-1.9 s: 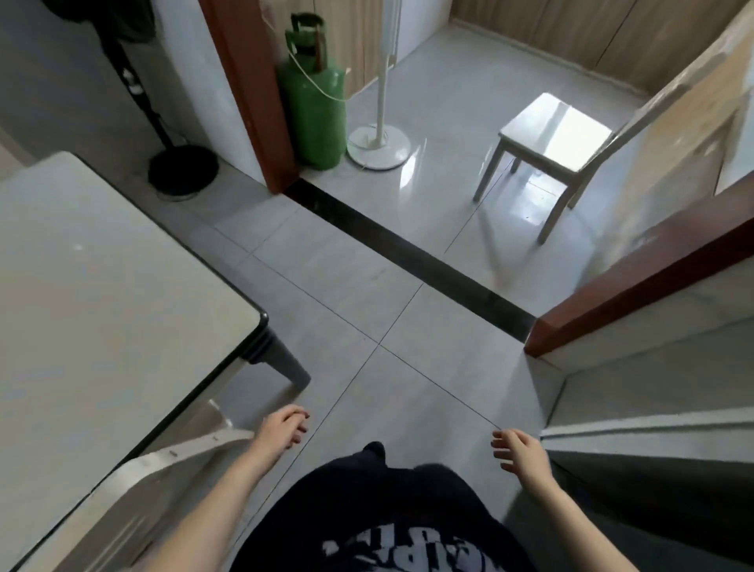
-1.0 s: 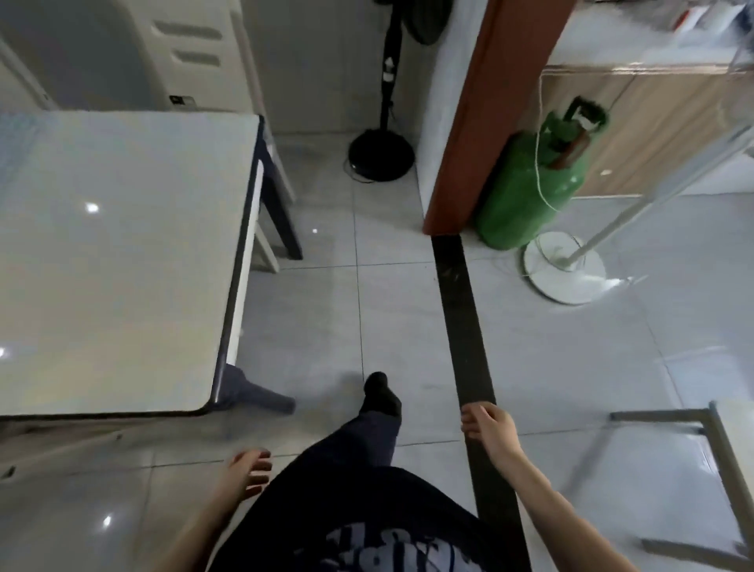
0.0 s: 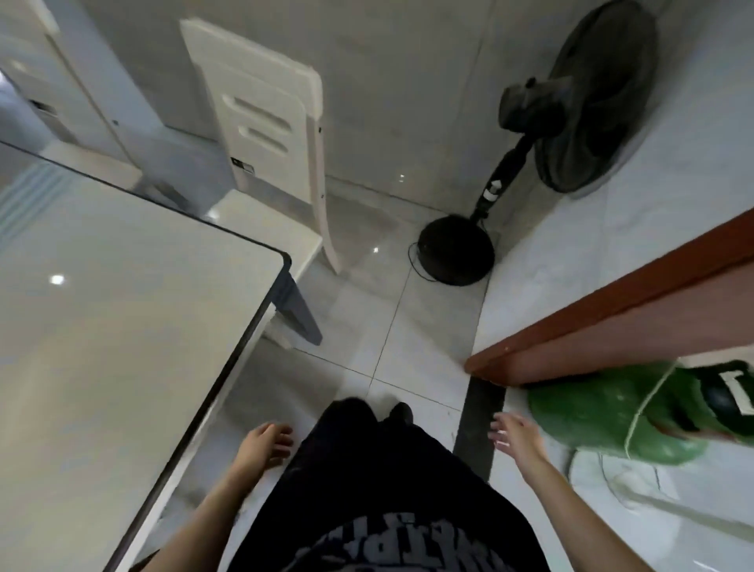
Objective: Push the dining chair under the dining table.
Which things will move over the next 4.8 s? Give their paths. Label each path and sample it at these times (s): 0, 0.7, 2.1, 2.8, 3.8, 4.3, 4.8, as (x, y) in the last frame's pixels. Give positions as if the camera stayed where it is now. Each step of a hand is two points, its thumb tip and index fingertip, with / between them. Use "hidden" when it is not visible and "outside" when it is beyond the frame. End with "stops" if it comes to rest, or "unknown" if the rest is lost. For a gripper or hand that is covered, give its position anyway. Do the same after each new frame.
white dining chair: (265, 171) (265, 171) (239, 163) (196, 186) (193, 205) (183, 214) (171, 203)
left hand: (280, 432)/(291, 438) (315, 203)/(325, 208) (258, 59)/(234, 73) (195, 80)/(184, 108) (171, 132)/(199, 126) (153, 142)/(178, 146) (129, 106)/(127, 116)
right hand: (498, 420)/(492, 421) (475, 233)/(468, 238) (197, 48)/(212, 61) (136, 81)/(157, 91) (92, 93)/(105, 85) (70, 102)/(85, 92) (63, 69)/(73, 92)

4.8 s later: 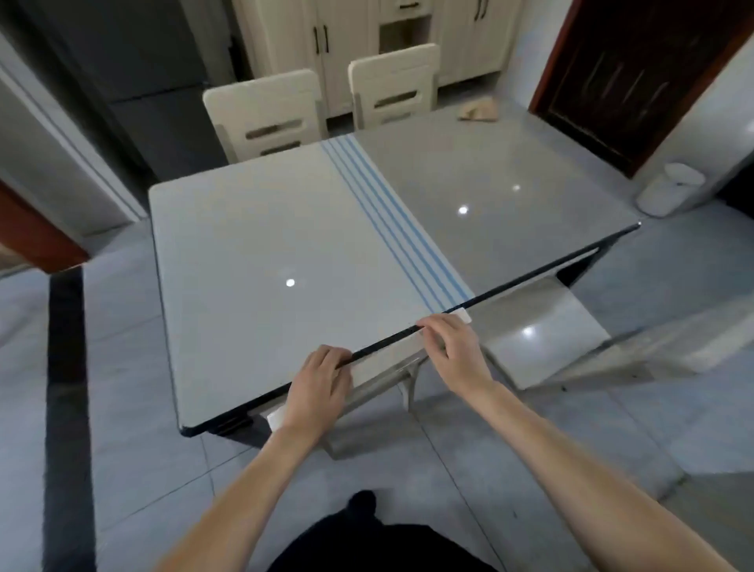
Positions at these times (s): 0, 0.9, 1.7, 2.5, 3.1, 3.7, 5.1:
white dining chair: (577, 354) (577, 354) (577, 354) (596, 345) (574, 321) (555, 310) (528, 303)
left hand: (343, 364)/(349, 359) (458, 452)/(464, 464) (609, 340)/(618, 349) (722, 318)/(722, 349) (664, 283)/(681, 302) (633, 258)/(646, 277) (589, 244)/(587, 263)
right hand: (427, 329)/(418, 330) outside outside outside (732, 244)/(751, 252) (693, 224)/(705, 237) (665, 221)/(669, 237)

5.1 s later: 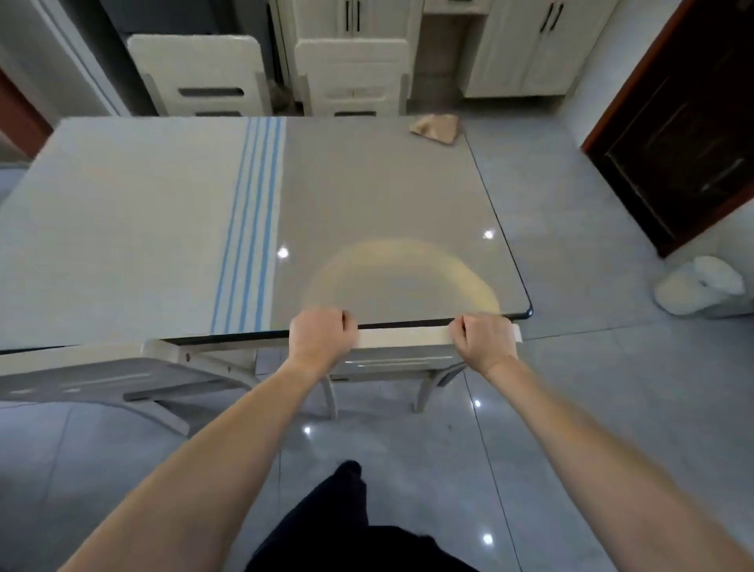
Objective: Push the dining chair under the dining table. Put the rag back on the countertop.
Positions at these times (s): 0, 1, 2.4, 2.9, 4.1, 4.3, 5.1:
white dining chair: (398, 356) (405, 349) (409, 308) stops
left hand: (344, 315)/(336, 337) (350, 313)/(346, 334) (532, 388)/(541, 396) (639, 329)/(650, 336) (594, 193)/(602, 192) (576, 188)/(582, 189) (500, 141)/(492, 142)
right hand: (459, 320)/(469, 341) (470, 311)/(474, 330) (742, 524)/(729, 520) outside (696, 191)/(692, 195) (650, 157)/(648, 160) (495, 85)/(495, 87)

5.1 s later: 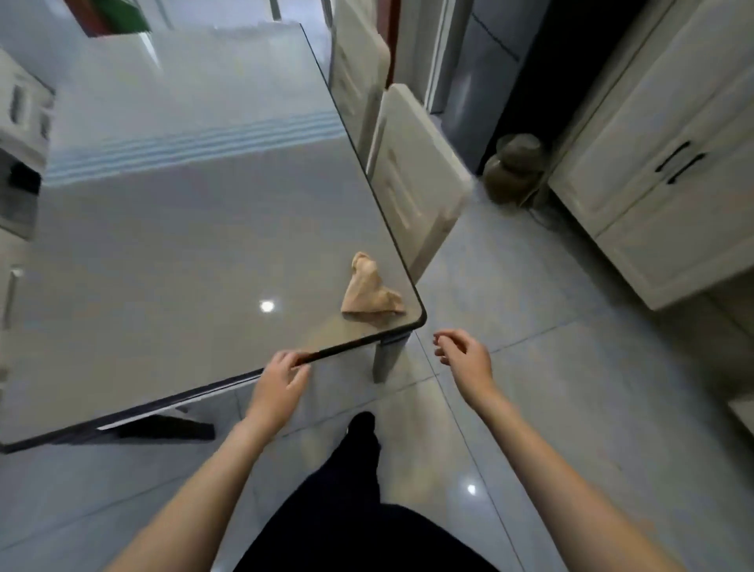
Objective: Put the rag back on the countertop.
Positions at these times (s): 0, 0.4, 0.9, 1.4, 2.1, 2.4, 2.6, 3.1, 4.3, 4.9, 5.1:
tan cloth rag: (369, 290) (362, 285) (379, 276) (530, 427) (634, 412) (688, 383) (719, 376) outside outside outside outside
left hand: (306, 369)/(311, 360) (287, 321)/(283, 309) (288, 317)/(289, 312) (414, 324)/(420, 329) (486, 299)/(487, 305) (567, 248)/(568, 255) (608, 235)/(605, 244) (733, 179)/(726, 191) outside outside outside
right hand: (440, 341)/(432, 340) (368, 276)/(384, 271) (382, 273)/(387, 273) (541, 422)/(543, 427) (650, 406)/(648, 415) (706, 379)/(707, 385) (743, 370)/(736, 378) outside outside outside outside

